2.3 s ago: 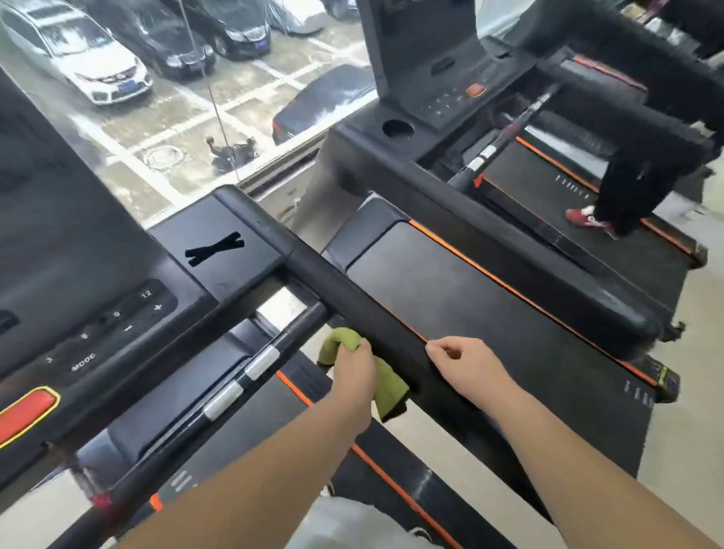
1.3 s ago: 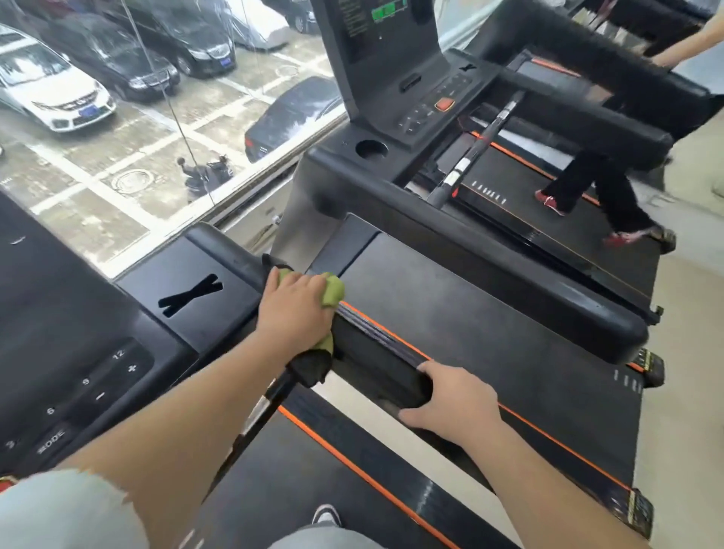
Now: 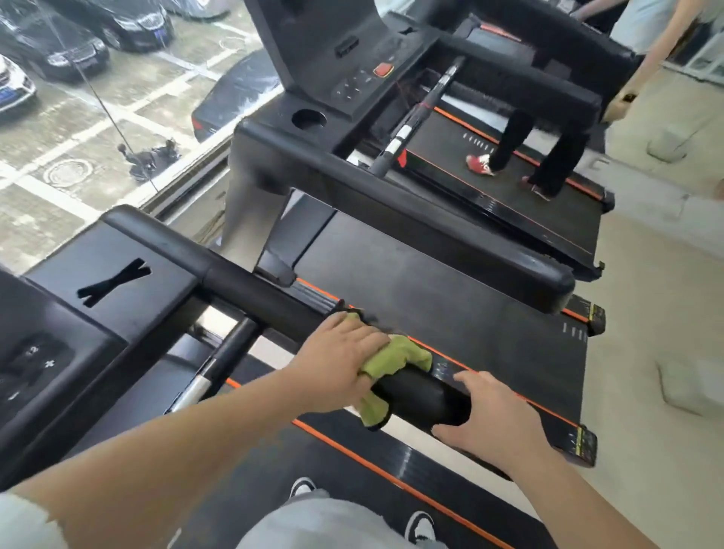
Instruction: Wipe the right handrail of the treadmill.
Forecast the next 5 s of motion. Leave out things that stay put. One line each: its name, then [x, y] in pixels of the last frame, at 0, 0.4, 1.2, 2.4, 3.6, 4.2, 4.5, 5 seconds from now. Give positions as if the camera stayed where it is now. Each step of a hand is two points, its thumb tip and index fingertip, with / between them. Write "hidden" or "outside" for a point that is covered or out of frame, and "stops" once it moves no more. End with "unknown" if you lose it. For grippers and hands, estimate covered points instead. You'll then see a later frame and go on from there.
green and gray cleaning cloth: [382, 362] [478, 415] [515, 424] [478, 473] [309, 307] [346, 334] [355, 331] [485, 408]
left hand: [365, 376]/[376, 351] [476, 442]/[474, 407] [532, 477]/[525, 433] [507, 477]/[480, 461] [335, 345]/[330, 318] [349, 378]/[358, 338] [381, 362]/[366, 339] [503, 436]/[491, 402]
right hand: [428, 421]/[448, 370] [509, 485]/[501, 428] [584, 436]/[563, 442] [555, 425]/[529, 434] [396, 301]/[377, 350] [414, 319]/[403, 363] [492, 371]/[485, 412] [552, 426]/[522, 439]

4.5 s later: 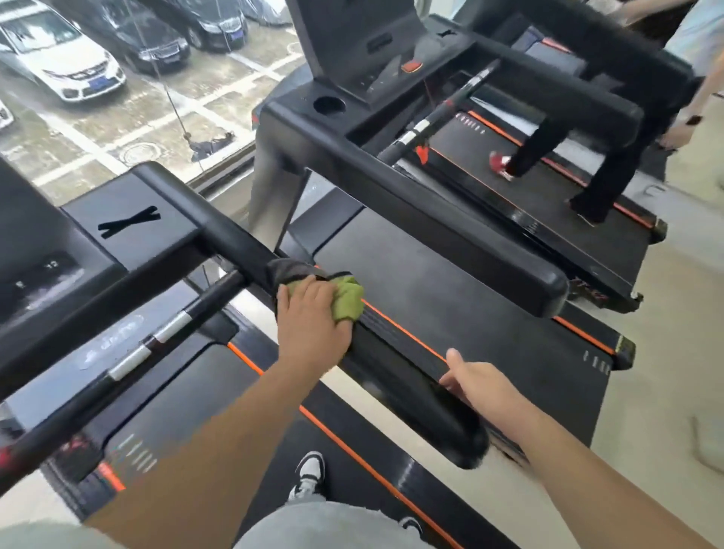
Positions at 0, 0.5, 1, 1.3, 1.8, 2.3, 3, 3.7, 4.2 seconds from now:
green and gray cleaning cloth: [326, 292] [437, 383] [493, 542] [421, 468] [451, 399] [450, 406] [348, 328] [258, 268] [197, 268]
left hand: [343, 322]/[337, 303] [448, 412]/[447, 381] [481, 518]/[474, 504] [434, 474]/[432, 461] [439, 380]/[427, 368] [435, 406]/[434, 362] [339, 327]/[338, 301] [248, 288]/[241, 267] [195, 266]/[195, 270]
right hand: [453, 351]/[440, 390] [503, 412]/[472, 422] [514, 445]/[511, 461] [508, 437]/[509, 460] [515, 422]/[508, 428] [472, 398]/[470, 396] [405, 298]/[411, 296] [290, 256]/[289, 246] [239, 247]/[249, 228]

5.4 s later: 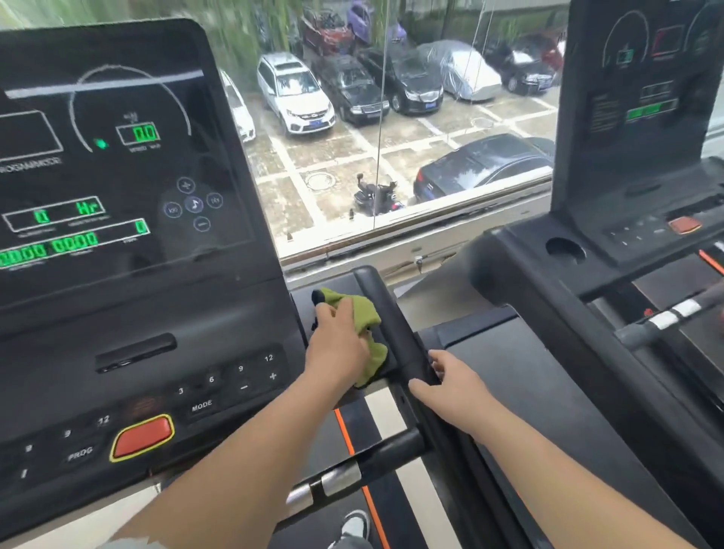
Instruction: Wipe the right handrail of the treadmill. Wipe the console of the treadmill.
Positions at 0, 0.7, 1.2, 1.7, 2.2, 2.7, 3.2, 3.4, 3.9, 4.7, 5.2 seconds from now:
green and gray cleaning cloth: [358, 331] [413, 326] outside outside outside hidden outside outside outside outside outside
left hand: [360, 329]/[352, 309] [414, 351]/[425, 330] outside/[547, 526] outside outside unknown
right hand: [413, 379]/[425, 349] [453, 365]/[446, 362] [586, 541]/outside outside outside unknown

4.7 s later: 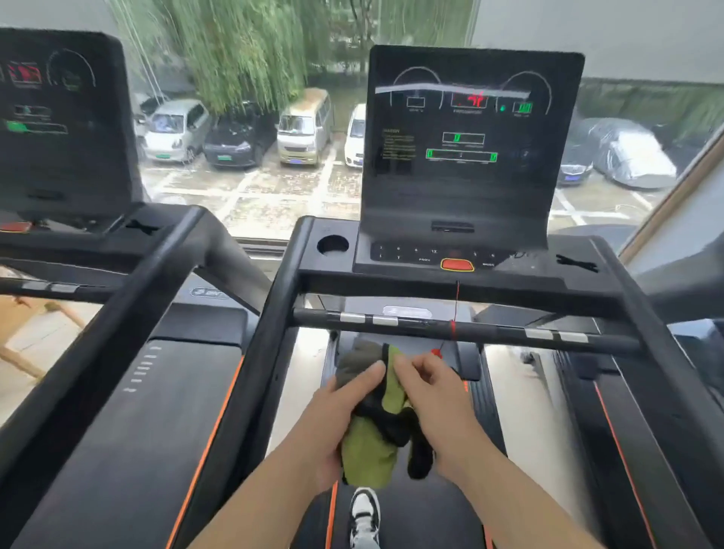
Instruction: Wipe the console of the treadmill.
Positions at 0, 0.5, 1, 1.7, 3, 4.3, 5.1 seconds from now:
green and gray cleaning cloth: [382, 413] [350, 287] [322, 226] [321, 233] [322, 230] [319, 240] [338, 243]
left hand: [387, 373]/[394, 371] [347, 262]/[345, 270] [318, 209]/[313, 211] [335, 258]/[331, 256] [327, 250]/[338, 246] [338, 255]/[329, 246] [329, 233]/[332, 232]
right hand: [393, 355]/[391, 378] [368, 249]/[366, 256] [360, 267]/[352, 239] [349, 264]/[347, 237] stops

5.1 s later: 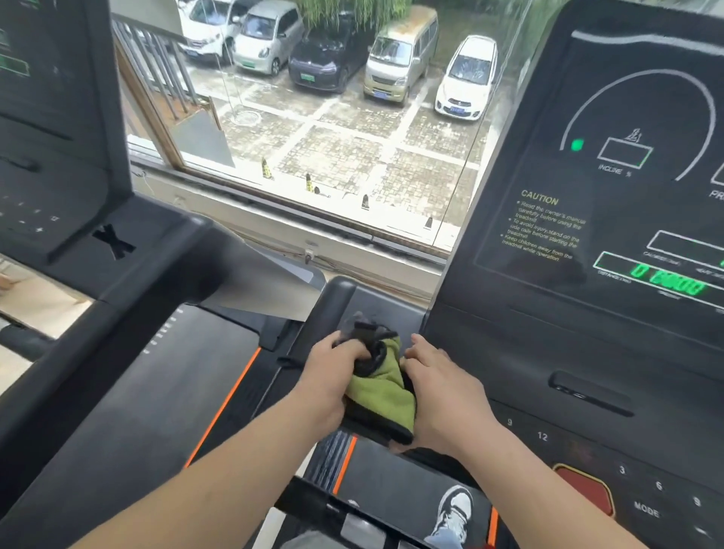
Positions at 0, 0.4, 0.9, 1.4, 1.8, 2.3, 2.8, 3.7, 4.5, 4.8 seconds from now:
green and gray cleaning cloth: [377, 379] [300, 331] [344, 351] [349, 322] [370, 320] [377, 299] [380, 303] [377, 304] [350, 332] [334, 393]
left hand: [365, 360]/[373, 347] [292, 301]/[294, 295] [387, 374]/[376, 369] [384, 363]/[382, 318] [396, 356]/[393, 329] [401, 304]/[401, 296] [404, 293]/[402, 292] [398, 335]/[406, 308] [379, 367]/[376, 354] [396, 389]/[380, 377]

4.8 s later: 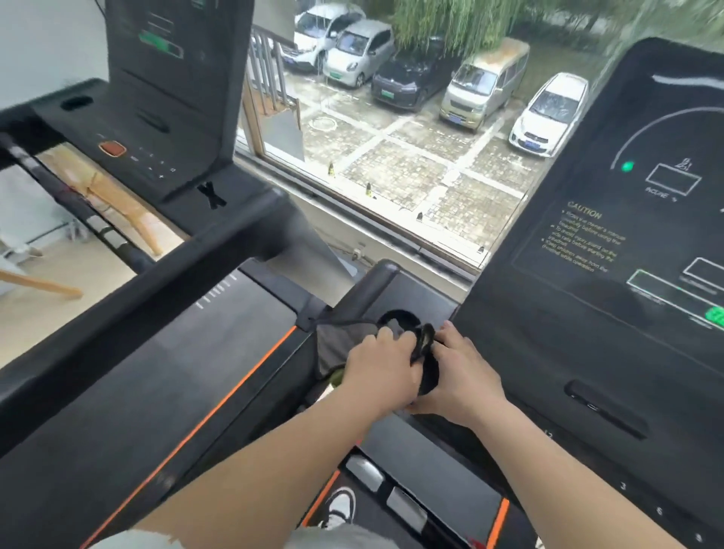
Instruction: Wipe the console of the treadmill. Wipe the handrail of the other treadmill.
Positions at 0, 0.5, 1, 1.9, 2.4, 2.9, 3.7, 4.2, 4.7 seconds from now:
green and gray cleaning cloth: [364, 349] [355, 454] [329, 337] [403, 282] [340, 333] [335, 340] [283, 404] [255, 422] [221, 458]
left hand: [418, 357]/[406, 346] [359, 416]/[351, 432] [348, 362]/[337, 325] [428, 317]/[436, 295] [349, 333]/[341, 307] [333, 364]/[333, 330] [272, 375]/[271, 376] [270, 487]/[259, 418] outside
right hand: [401, 408]/[414, 346] [400, 416]/[430, 379] [403, 379]/[436, 347] [425, 372]/[435, 329] [428, 375]/[443, 338] [426, 378]/[435, 337] [391, 423]/[359, 400] [280, 474]/[231, 421] [240, 507]/[212, 454]

